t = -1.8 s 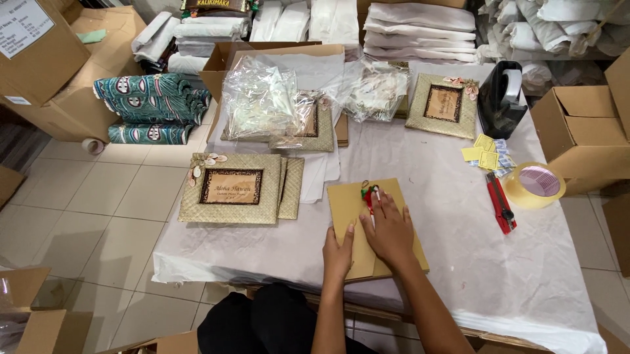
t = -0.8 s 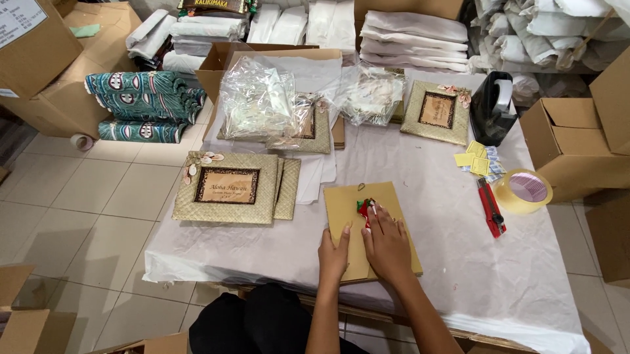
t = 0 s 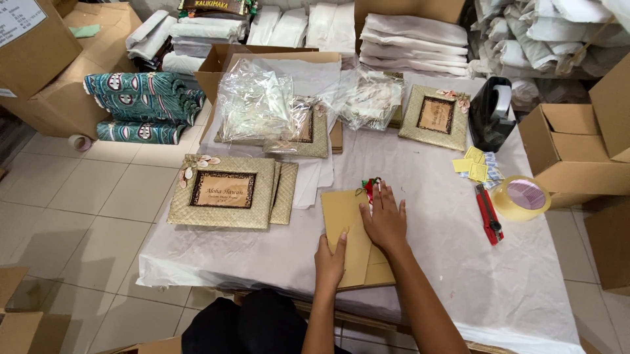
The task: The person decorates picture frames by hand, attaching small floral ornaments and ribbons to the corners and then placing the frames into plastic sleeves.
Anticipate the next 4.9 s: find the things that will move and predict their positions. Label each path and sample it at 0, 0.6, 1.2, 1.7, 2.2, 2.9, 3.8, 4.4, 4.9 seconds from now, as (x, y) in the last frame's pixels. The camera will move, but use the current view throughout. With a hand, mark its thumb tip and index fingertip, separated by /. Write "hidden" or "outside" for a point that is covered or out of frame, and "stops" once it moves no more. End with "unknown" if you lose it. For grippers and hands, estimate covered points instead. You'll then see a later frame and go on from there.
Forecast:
red, green and yellow cloth: (372, 189) (360, 208) (366, 188) (362, 195) (363, 200) (366, 193) (368, 190) (360, 199) (356, 211)
right hand: (362, 203)/(374, 187) (355, 233)/(363, 213) (355, 210)/(370, 192) (353, 220)/(366, 200) (348, 228)/(365, 207) (352, 219)/(366, 200) (352, 217)/(371, 199) (353, 227)/(359, 209) (346, 239)/(347, 216)

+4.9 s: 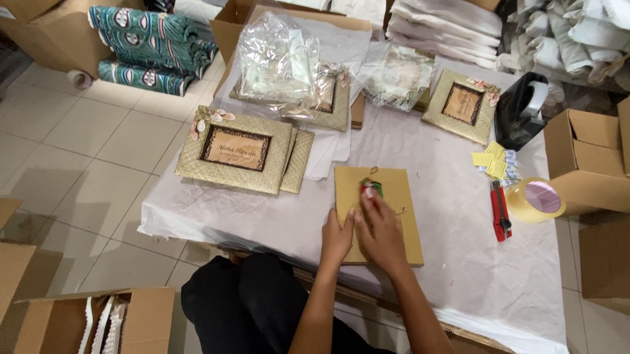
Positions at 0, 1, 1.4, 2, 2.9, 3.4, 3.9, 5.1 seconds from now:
red, green and yellow cloth: (371, 190) (369, 176) (363, 193) (360, 174) (353, 211) (341, 191) (341, 177) (341, 177)
left hand: (349, 205)/(347, 213) (349, 208)/(348, 215) (344, 205)/(345, 213) (339, 202)/(347, 214) (330, 200)/(340, 204) (329, 197)/(340, 203) (326, 198)/(337, 203) (321, 202)/(337, 204)
right hand: (357, 216)/(361, 194) (357, 200)/(359, 182) (356, 223)/(353, 207) (349, 202)/(353, 183) (361, 211)/(354, 202) (339, 204)/(337, 186) (340, 192)/(337, 175) (339, 193)/(337, 174)

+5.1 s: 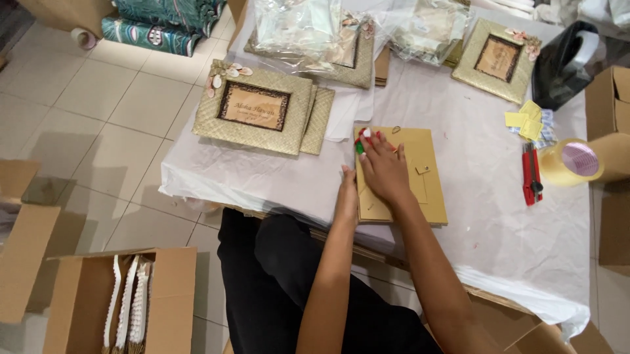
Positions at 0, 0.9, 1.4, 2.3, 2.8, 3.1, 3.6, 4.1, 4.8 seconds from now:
woven picture frame with shell flowers and tan backing: (399, 174) (396, 174) (396, 173) (396, 174) (396, 174) (395, 173) (389, 153) (301, 62) (270, 101)
red, green and yellow cloth: (364, 141) (370, 173) (373, 201) (401, 184) (403, 184) (408, 202) (455, 219) stops
left hand: (342, 167)/(358, 169) (342, 167)/(356, 169) (358, 165)/(363, 164) (365, 173)/(360, 166) (365, 172)/(361, 165) (362, 172)/(358, 167) (353, 169)/(353, 156) (270, 110)/(297, 97) (253, 133)/(276, 122)
right hand: (362, 157)/(359, 137) (370, 190)/(365, 175) (386, 212)/(372, 206) (411, 208)/(400, 189) (413, 212)/(401, 189) (418, 221)/(405, 207) (472, 217)/(458, 217) stops

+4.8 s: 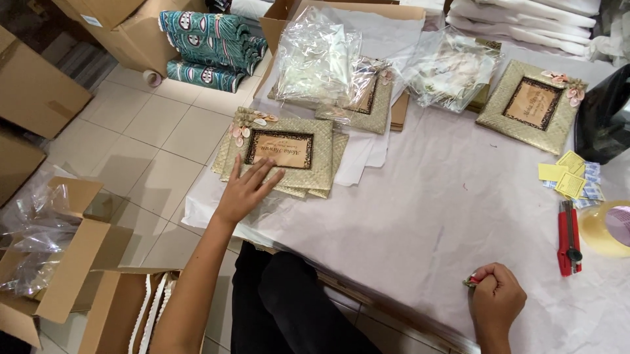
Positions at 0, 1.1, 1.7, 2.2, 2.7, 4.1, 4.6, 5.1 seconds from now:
woven picture frame with shell flowers and tan backing: (280, 150) (273, 165) stops
red, green and yellow cloth: (471, 281) (562, 270) stops
bunch of clear plastic sleeves: (317, 59) (317, 59) (317, 59) (313, 64) (334, 54) (512, 116) stops
single clear plastic sleeve: hidden hidden hidden hidden hidden (594, 16) (624, 228) (416, 222)
left hand: (264, 178)/(282, 170) (403, 226)/(392, 188) (423, 226)/(411, 198) (425, 228)/(409, 196) (423, 224)/(413, 195) (425, 229)/(409, 203) (335, 251)/(327, 225) (381, 285)/(362, 247)
right hand: (492, 286)/(473, 283) (475, 158)/(490, 133) (462, 99)/(472, 89) (333, 80)/(379, 72) (363, 70)/(389, 41) (609, 83)/(608, 88) (593, 206)/(573, 175) (442, 162)/(447, 120)

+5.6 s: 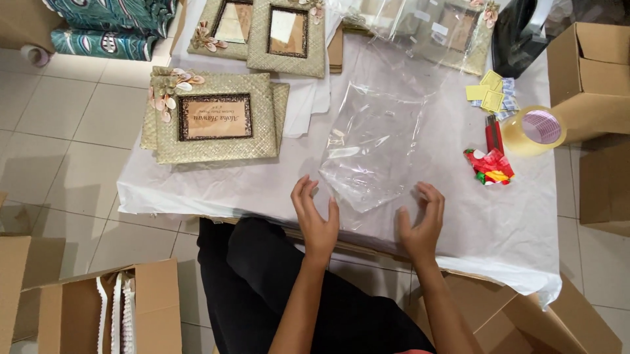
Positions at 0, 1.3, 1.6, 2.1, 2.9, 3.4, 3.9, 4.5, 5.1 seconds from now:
left hand: (331, 199)/(318, 181) (343, 196)/(339, 184) (342, 200)/(336, 179) (346, 201)/(339, 180) (350, 198)/(342, 176) (357, 198)/(350, 181) (344, 196)/(349, 184) (350, 187)/(341, 184) (339, 183)/(333, 176)
right hand: (401, 207)/(419, 186) (381, 198)/(395, 172) (361, 194)/(400, 166) (399, 198)/(403, 171) (389, 194)/(386, 179) (395, 193)/(395, 178) (396, 203)/(400, 174) (267, 151)/(281, 124) (263, 126)/(275, 123)

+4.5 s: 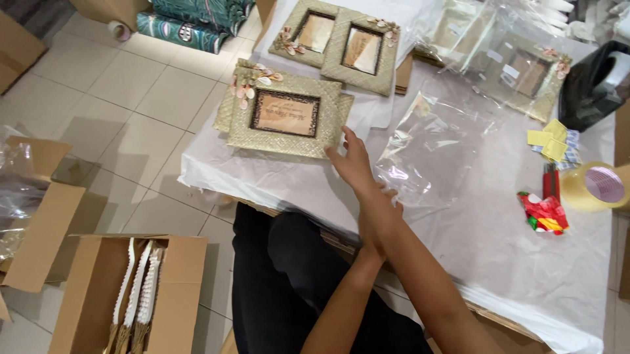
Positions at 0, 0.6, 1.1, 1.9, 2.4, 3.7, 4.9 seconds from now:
woven picture frame with shell flowers and tan backing: (285, 113) (288, 112) (409, 170) (438, 195) (557, 214) (510, 212) (479, 199)
single clear plastic sleeve: (433, 148) (437, 149) (477, 116) (447, 113) (447, 113) (414, 162) (405, 178)
left hand: (401, 200)/(392, 195) (390, 194)/(384, 186) (396, 203)/(385, 191) (373, 230)/(388, 223) (408, 227)/(389, 191) (362, 205)/(361, 195) (372, 166)/(398, 141)
right hand: (326, 151)/(342, 129) (329, 127)/(338, 127) (481, 146)/(470, 147) (461, 226)/(466, 210) (560, 264)/(562, 251) (517, 259)/(517, 247) (488, 242)/(489, 231)

